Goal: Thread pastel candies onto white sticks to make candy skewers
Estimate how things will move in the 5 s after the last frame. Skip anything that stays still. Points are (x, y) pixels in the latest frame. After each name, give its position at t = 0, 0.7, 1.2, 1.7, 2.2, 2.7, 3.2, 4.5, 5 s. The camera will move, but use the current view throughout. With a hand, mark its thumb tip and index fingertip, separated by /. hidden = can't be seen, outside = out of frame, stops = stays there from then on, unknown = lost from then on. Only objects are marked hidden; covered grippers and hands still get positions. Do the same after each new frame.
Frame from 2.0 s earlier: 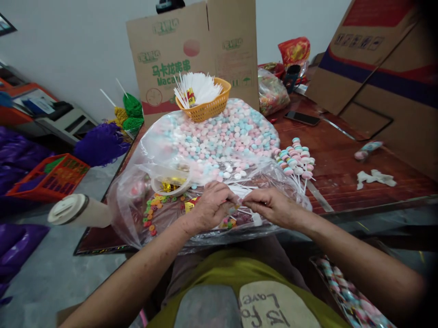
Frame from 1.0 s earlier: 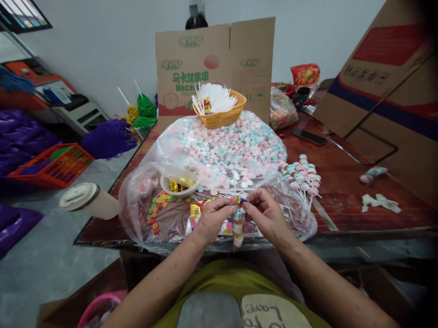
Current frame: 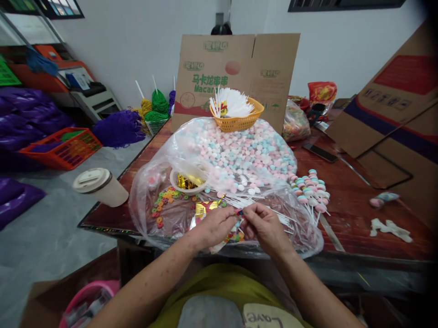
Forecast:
wrapped pastel candy skewer: (226, 237) (212, 241) (201, 237) (190, 233) (179, 229) (214, 240) (207, 247) (215, 202) (305, 230)
gold twist tie: hidden hidden hidden (176, 181) (188, 204) (221, 215) (211, 220) (220, 219) hidden
left hand: (237, 217)/(236, 226) (235, 225)/(235, 230) (220, 238)/(217, 240) unknown
right hand: (251, 204)/(254, 213) (243, 204)/(243, 206) (227, 235)/(226, 243) (173, 185)/(182, 187) (193, 205)/(190, 205) (226, 219)/(227, 192) (220, 233)/(211, 232) (221, 216)/(225, 230) (276, 234)/(279, 230)

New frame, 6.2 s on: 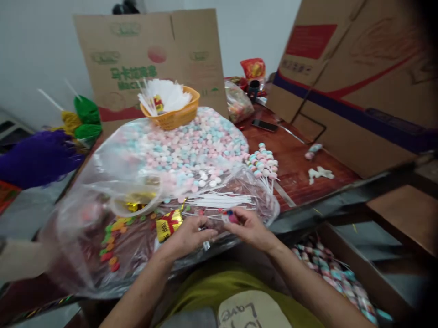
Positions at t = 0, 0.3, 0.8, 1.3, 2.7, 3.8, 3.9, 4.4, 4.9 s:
pastel candy skewer with blue tip: hidden hidden (267, 165) (240, 194) (238, 215) (216, 234) (214, 237) (206, 234) (204, 232)
clear printed candy wrapper: (220, 221) (231, 220) (211, 201) (203, 211) (206, 218) (213, 235) (214, 237) (206, 234) (207, 230)
left hand: (215, 232)/(215, 234) (229, 228)/(224, 221) (205, 215)/(209, 212) (191, 221)/(198, 215) (189, 220)/(198, 226) (214, 263)/(212, 236) (214, 259)/(211, 244) (208, 246)/(209, 232) (202, 233)/(194, 232)
right hand: (224, 223)/(222, 216) (232, 222)/(232, 228) (262, 163)/(263, 166) (272, 199)/(264, 193) (284, 214)/(269, 211) (244, 224)/(245, 231) (243, 226)/(242, 233) (235, 226)/(235, 233) (239, 231)/(233, 238)

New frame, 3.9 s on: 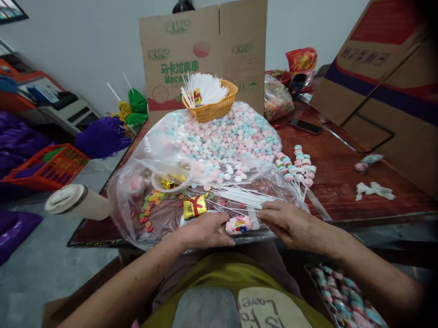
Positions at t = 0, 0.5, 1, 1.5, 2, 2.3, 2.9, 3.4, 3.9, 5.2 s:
pastel candy skewer with blue tip: (235, 225) (227, 220) (225, 218) (229, 220) (216, 228) (222, 243) (223, 247) (215, 229) (215, 232) hidden
clear printed candy wrapper: (235, 225) (227, 220) (227, 218) (231, 220) (216, 228) (221, 244) (223, 248) (215, 229) (215, 232) hidden
left hand: (232, 244)/(230, 230) (229, 231)/(230, 219) (223, 219)/(215, 217) (238, 227)/(230, 218) (230, 218)/(234, 218) (231, 227)/(233, 226) (221, 232)/(229, 236) (217, 209)/(222, 206) (213, 229)/(212, 232) (195, 214)/(195, 224)
right hand: (266, 222)/(264, 228) (258, 220)/(256, 226) (262, 225)/(254, 230) (256, 229)/(246, 231) (253, 213)/(255, 220) (257, 218)/(261, 226) (256, 226)/(253, 234) (237, 214)/(242, 221) (233, 211)/(242, 219) (197, 221)/(203, 222)

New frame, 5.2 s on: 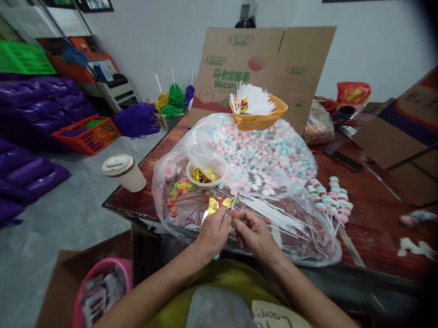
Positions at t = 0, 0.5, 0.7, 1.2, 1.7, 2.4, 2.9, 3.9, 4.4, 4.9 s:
pastel candy skewer with blue tip: hidden (205, 246) (208, 248) (207, 238) (206, 229) (216, 242) (213, 254) (240, 193) (338, 237) hidden
clear printed candy wrapper: hidden (205, 246) (208, 248) (207, 238) (206, 229) (216, 242) (213, 254) (240, 193) (338, 237) hidden
gold twist tie: hidden hidden hidden hidden (235, 186) (225, 215) (220, 223) (231, 218) hidden hidden
left hand: (233, 214)/(229, 224) (226, 230)/(222, 237) (228, 237)/(224, 245) (220, 233)/(223, 235) (216, 207)/(213, 212) (224, 219)/(223, 229) (221, 228)/(223, 224) (232, 224)/(240, 211) (259, 244)/(245, 247) (242, 221)/(242, 219)
right hand: (236, 221)/(237, 224) (237, 213)/(233, 215) (236, 232)/(223, 226) (228, 224)/(232, 243) (236, 195)/(234, 200) (224, 216)/(231, 215) (223, 229)/(228, 236) (231, 219)/(232, 232) (316, 242)/(302, 237) (371, 280)/(366, 283)

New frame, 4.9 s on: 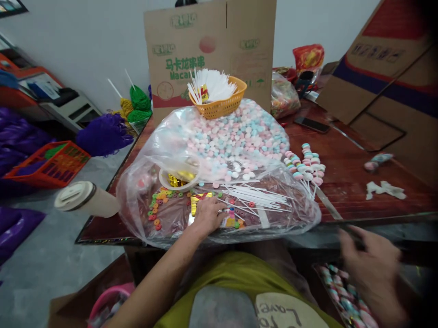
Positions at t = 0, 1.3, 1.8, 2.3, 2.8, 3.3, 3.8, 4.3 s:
clear printed candy wrapper: hidden hidden hidden (228, 206) (257, 199) (269, 200) (261, 193) (249, 186)
gold and red twist tie packet: (199, 203) (209, 206) (208, 205) stops
left hand: (227, 213)/(228, 210) (197, 205)/(198, 203) (222, 205)/(226, 203) (227, 218)/(228, 202) (259, 212)/(251, 206) (265, 207)/(258, 209) (259, 201)/(255, 203) (241, 189)/(241, 197)
right hand: (346, 234)/(343, 236) (229, 211)/(228, 210) (234, 206)/(232, 208) (235, 203)/(235, 206) (263, 203)/(266, 207) (269, 202)/(267, 186) (263, 195)/(265, 201) (294, 165)/(289, 178)

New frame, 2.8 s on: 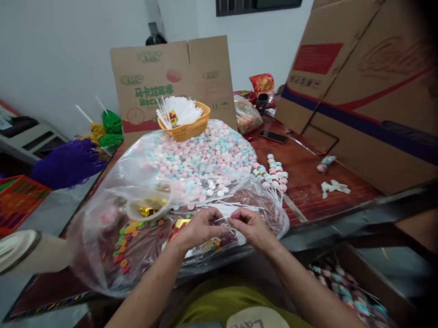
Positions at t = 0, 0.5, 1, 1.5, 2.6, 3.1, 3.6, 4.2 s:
pastel candy skewer with pink tip: hidden hidden hidden (258, 173) (232, 184) (237, 212) (245, 209) (242, 215)
clear printed candy wrapper: (224, 220) (237, 218) (228, 212) (217, 207) (209, 223) (202, 219) (204, 218) (209, 220)
left hand: (227, 234)/(220, 228) (234, 226)/(228, 229) (228, 221)/(224, 224) (209, 212)/(211, 219) (203, 230)/(203, 236) (185, 228)/(193, 230) (189, 226)/(197, 231) (191, 226)/(198, 233)
right hand: (229, 223)/(234, 226) (235, 221)/(234, 204) (230, 214)/(234, 219) (255, 180)/(254, 192) (220, 212)/(224, 217) (271, 218)/(258, 211) (285, 218)/(273, 209) (284, 226)/(271, 221)

